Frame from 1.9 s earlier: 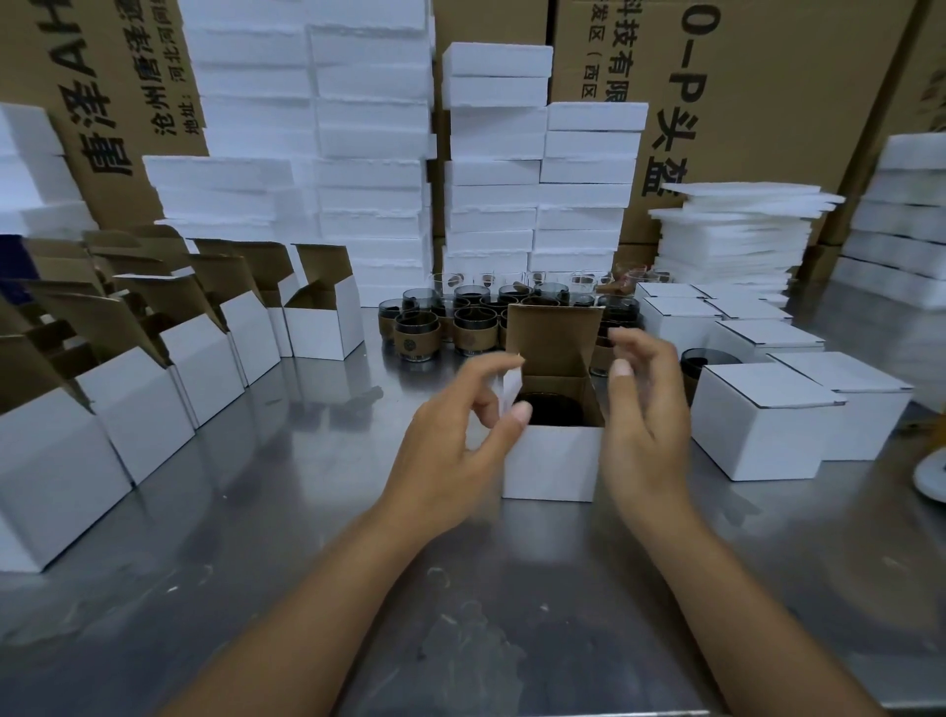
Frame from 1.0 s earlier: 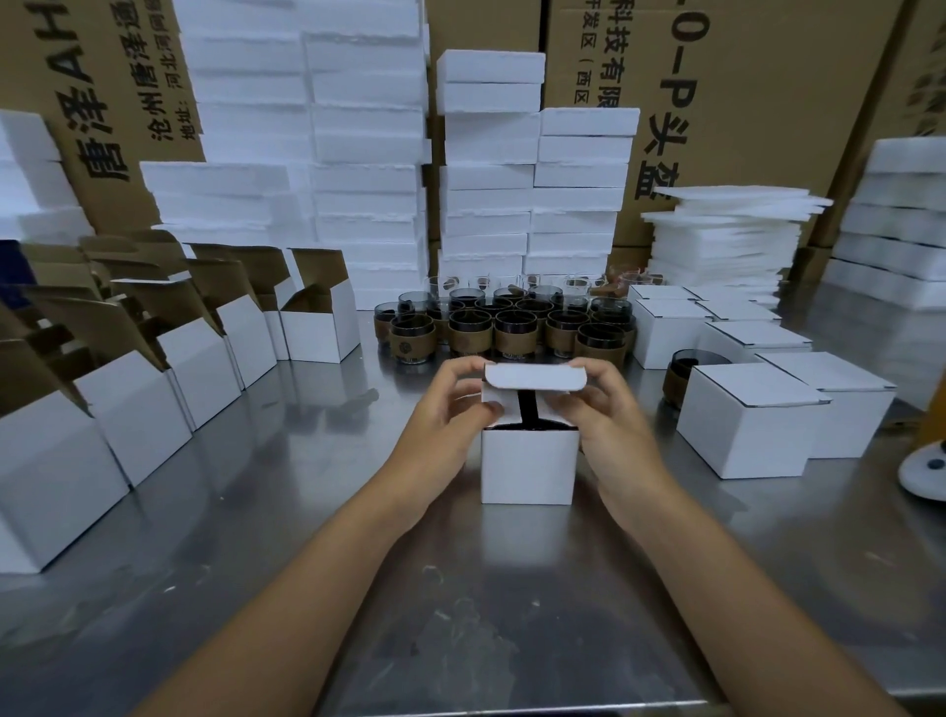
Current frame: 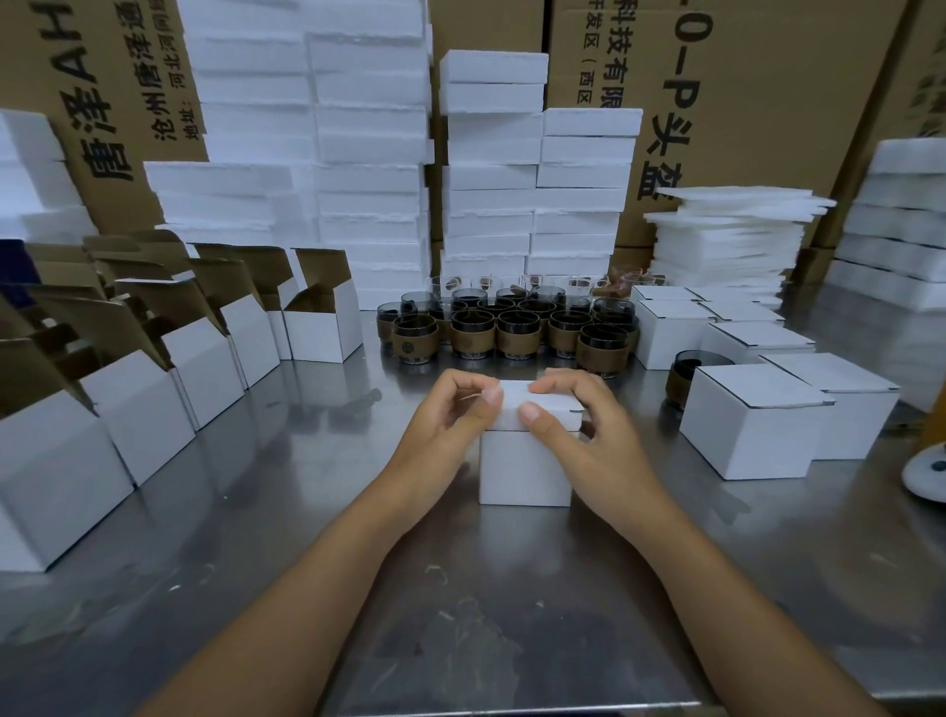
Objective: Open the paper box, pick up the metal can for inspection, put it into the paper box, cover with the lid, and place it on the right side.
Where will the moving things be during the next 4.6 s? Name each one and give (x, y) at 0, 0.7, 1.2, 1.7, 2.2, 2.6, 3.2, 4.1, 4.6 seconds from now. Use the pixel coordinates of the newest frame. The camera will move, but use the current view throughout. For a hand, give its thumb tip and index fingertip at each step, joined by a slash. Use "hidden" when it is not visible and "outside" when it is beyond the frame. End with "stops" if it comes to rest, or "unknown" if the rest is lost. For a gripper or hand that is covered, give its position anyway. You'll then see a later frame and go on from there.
white paper box: (526, 446) (526, 445) (545, 404) (681, 290) (681, 321) (680, 336) (673, 351) (672, 332) (672, 332)
left hand: (500, 392)/(506, 389) (495, 405)/(492, 367) (453, 366)/(474, 364) (464, 367)/(484, 370) (465, 368)/(484, 370) (466, 369)/(486, 371) (471, 369)/(490, 375) (464, 375)/(473, 375) (365, 344)/(371, 336)
right hand: (519, 408)/(526, 394) (512, 416)/(514, 390) (530, 421)/(535, 326) (681, 322)/(697, 239) (694, 351)/(684, 273) (684, 359)/(680, 280) (687, 358)/(680, 305) (527, 375)/(500, 358) (529, 408)/(510, 397)

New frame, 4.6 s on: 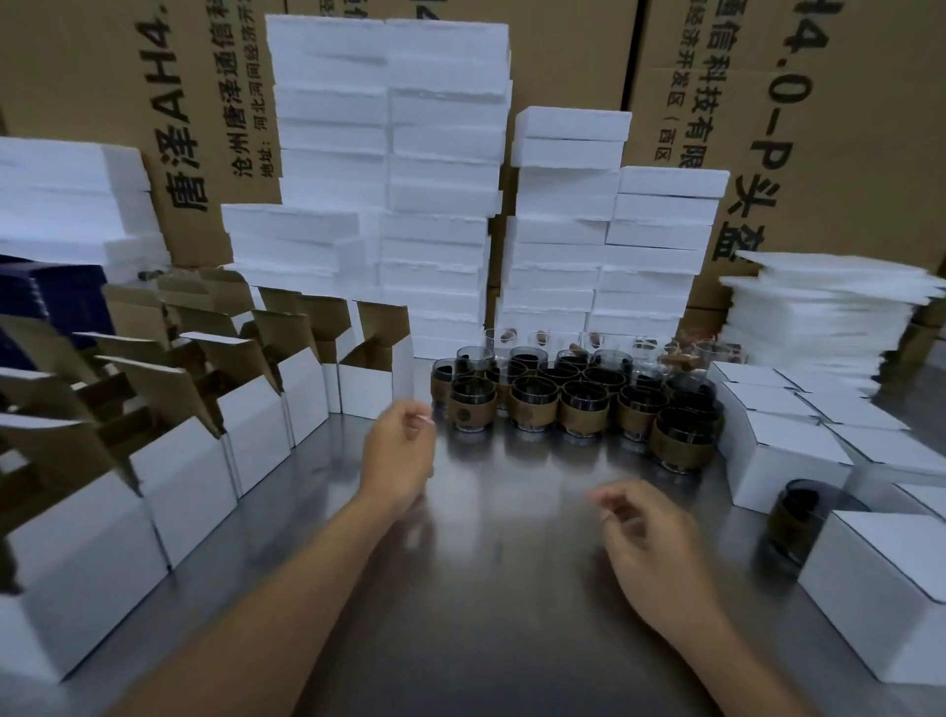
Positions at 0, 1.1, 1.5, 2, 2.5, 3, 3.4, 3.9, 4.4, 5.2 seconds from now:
white paper box: (375, 373) (473, 391) (601, 482) (569, 524) (577, 528) (582, 532) (573, 515) (574, 514) (585, 521) (585, 521)
dark can with brown sleeve: (809, 520) (809, 520) (809, 520) (809, 520) (798, 528) (789, 535) (689, 475) (678, 520) (653, 561) (627, 534)
left hand: (422, 415)/(429, 406) (492, 410)/(476, 401) (625, 522)/(602, 491) (594, 534)/(541, 430) (578, 538)/(526, 442) (580, 543)/(531, 442) (563, 520)/(522, 441) (548, 501)/(509, 492) (618, 542)/(611, 521) (604, 515)/(604, 491)
right hand: (604, 513)/(587, 505) (590, 523)/(579, 498) (562, 548)/(595, 449) (554, 577)/(581, 465) (685, 459)/(683, 449) (774, 495)/(785, 480) (687, 446)/(695, 455) (696, 477)/(684, 489) (660, 499)/(652, 518) (647, 523)/(598, 498)

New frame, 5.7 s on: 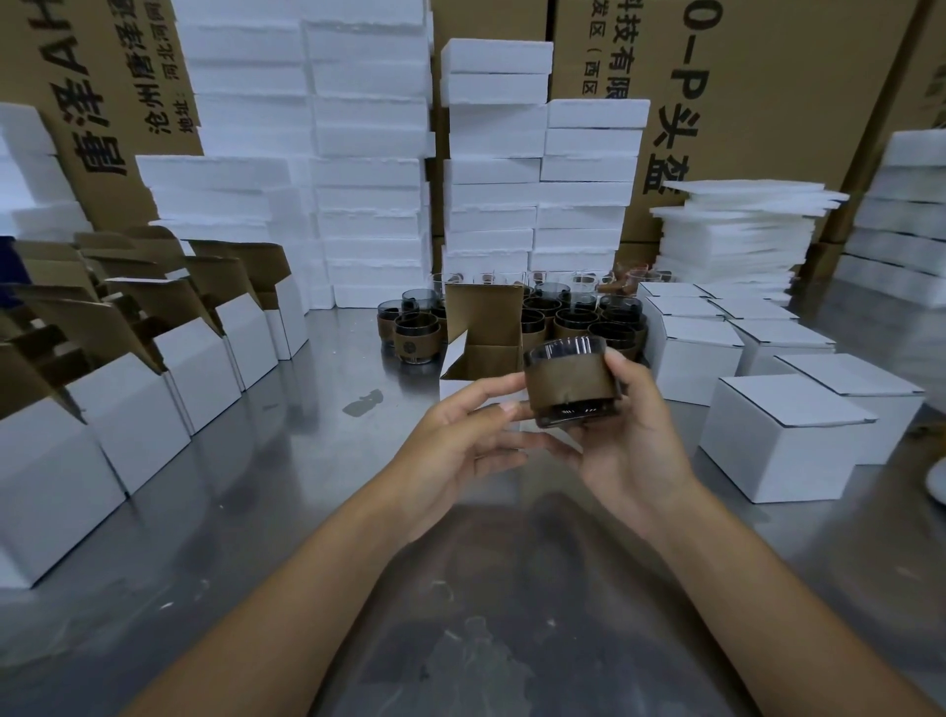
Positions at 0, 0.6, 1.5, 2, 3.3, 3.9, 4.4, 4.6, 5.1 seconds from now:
white paper box: (482, 367) (482, 367) (482, 367) (482, 367) (482, 367) (482, 386) (512, 415) (539, 431) (554, 445)
dark can with brown sleeve: (571, 381) (546, 400) (537, 393) (538, 396) (542, 397) (546, 385) (559, 363) (561, 359) (570, 370)
left hand: (516, 405)/(538, 378) (497, 380)/(551, 395) (507, 400)/(521, 361) (505, 383)/(522, 361) (519, 400)/(518, 382) (479, 388)/(476, 355) (501, 400)/(502, 395) (519, 411)/(515, 411) (538, 427)/(523, 427)
right hand: (598, 356)/(542, 363) (507, 416)/(553, 355) (501, 435)/(554, 354) (501, 429)/(552, 364) (549, 393)/(540, 362) (553, 393)/(553, 341) (557, 374)/(579, 339) (557, 369)/(586, 336) (550, 375)/(587, 323)

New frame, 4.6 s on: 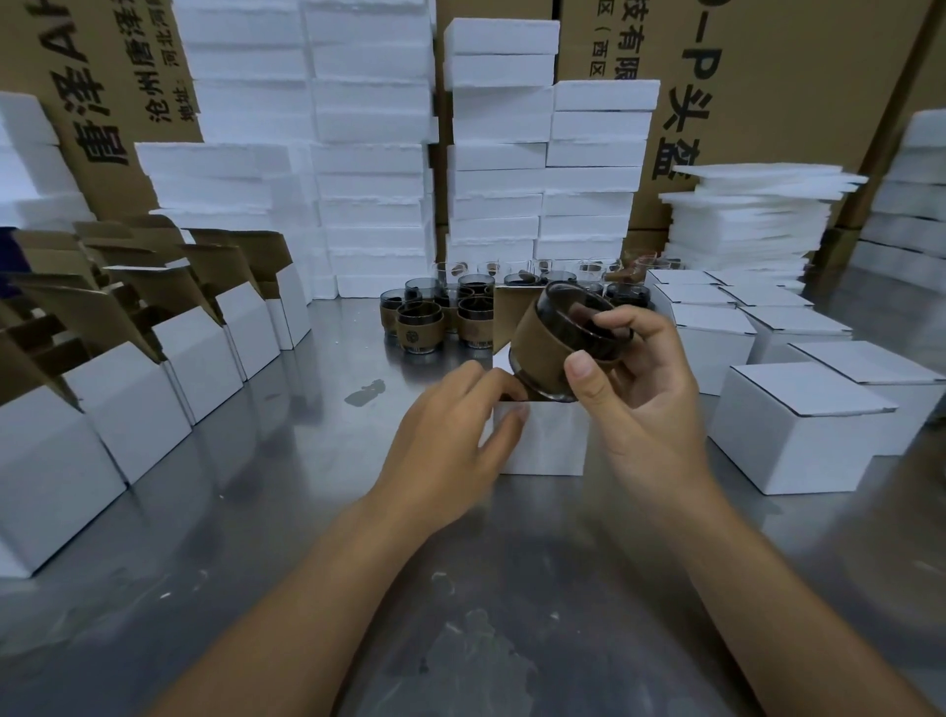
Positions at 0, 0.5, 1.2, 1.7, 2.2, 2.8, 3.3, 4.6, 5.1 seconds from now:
white paper box: (542, 420) (557, 433) (551, 433) (552, 427) (533, 426) (526, 432) (528, 442) (524, 439) (526, 433)
dark can with brown sleeve: (565, 343) (575, 355) (552, 383) (539, 404) (539, 404) (539, 404) hidden hidden hidden
left hand: (522, 400)/(519, 400) (542, 417)/(526, 416) (544, 418)/(512, 415) (535, 388)/(534, 385) (500, 371)/(486, 337) (500, 384)/(510, 350) (504, 386)/(496, 356) (491, 380)/(501, 372) (484, 371)/(489, 357)
right hand: (561, 356)/(592, 322) (555, 363)/(593, 308) (539, 391)/(550, 380) (613, 340)/(616, 329) (573, 356)/(563, 348) (565, 356)/(550, 342) (544, 389)/(548, 373) (520, 398)/(525, 389) (501, 430)/(515, 366)

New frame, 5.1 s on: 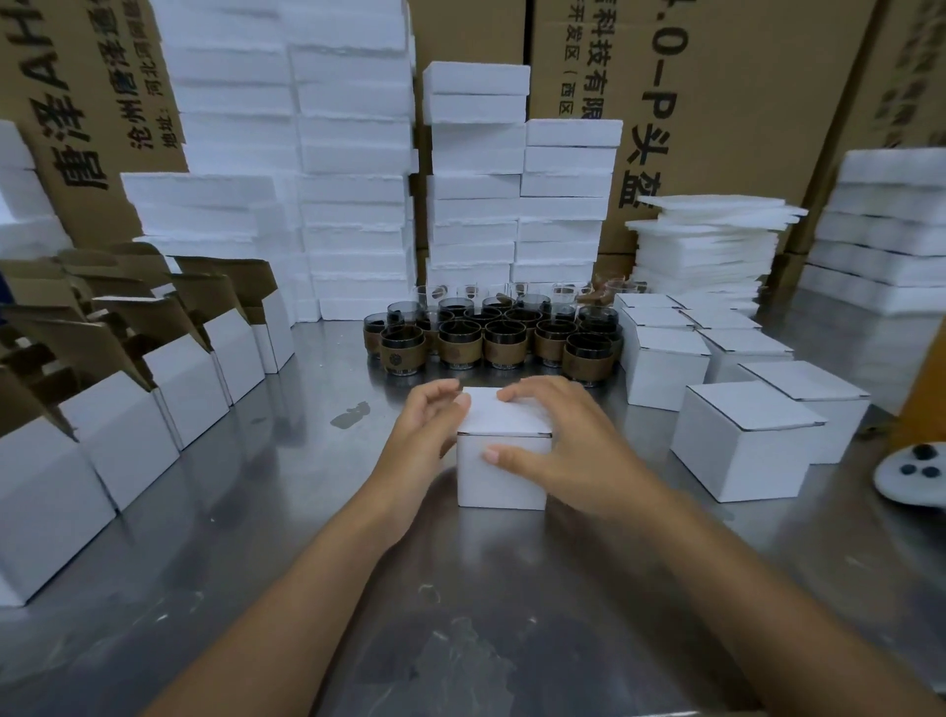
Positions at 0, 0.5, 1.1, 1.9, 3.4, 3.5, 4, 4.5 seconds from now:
white paper box: (504, 451) (617, 407) (646, 401) (650, 402) (682, 391) stops
white paper box: (743, 439) (743, 439) (743, 439) (743, 439) (754, 454) (754, 453) (723, 445) (732, 446)
left hand: (465, 394)/(469, 381) (456, 392)/(466, 386) (451, 390)/(463, 383) (453, 389)/(466, 387) (458, 392)/(472, 389) (457, 394)/(472, 390) (457, 396)/(472, 394) (449, 416)/(455, 414)
right hand: (481, 449)/(493, 389) (599, 401)/(588, 352) (616, 396)/(625, 351) (658, 392)/(699, 366) (721, 420)/(752, 392) (725, 446)/(755, 411) (704, 456)/(721, 410) (528, 469)/(529, 438)

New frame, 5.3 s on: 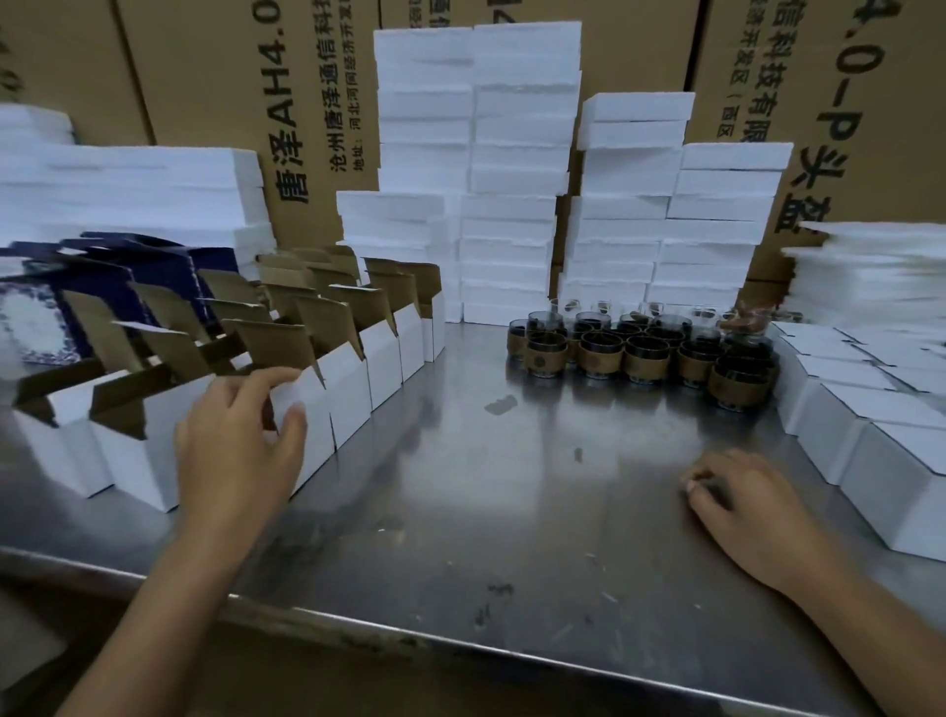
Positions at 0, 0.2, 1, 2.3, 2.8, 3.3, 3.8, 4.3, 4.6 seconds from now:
white paper box: (281, 429) (293, 427) (594, 396) (634, 380) stops
dark can with brown sleeve: (738, 384) (738, 384) (738, 384) (736, 378) (709, 406) (726, 378) (682, 415) (677, 413) (690, 408)
left hand: (296, 407)/(290, 373) (307, 416)/(310, 397) (613, 427)/(637, 408) (658, 424)/(662, 420) (647, 434)/(658, 419) (624, 412)/(627, 403) (657, 398)/(672, 425) (662, 409)/(666, 422) (638, 399)/(660, 410)
right hand: (689, 488)/(686, 494) (693, 487)/(690, 492) (687, 476)/(683, 481) (714, 394)/(738, 363) (690, 400)/(715, 398) (702, 357)/(764, 343) (708, 397)/(686, 397) (705, 388)/(669, 397) (727, 386)/(673, 394)

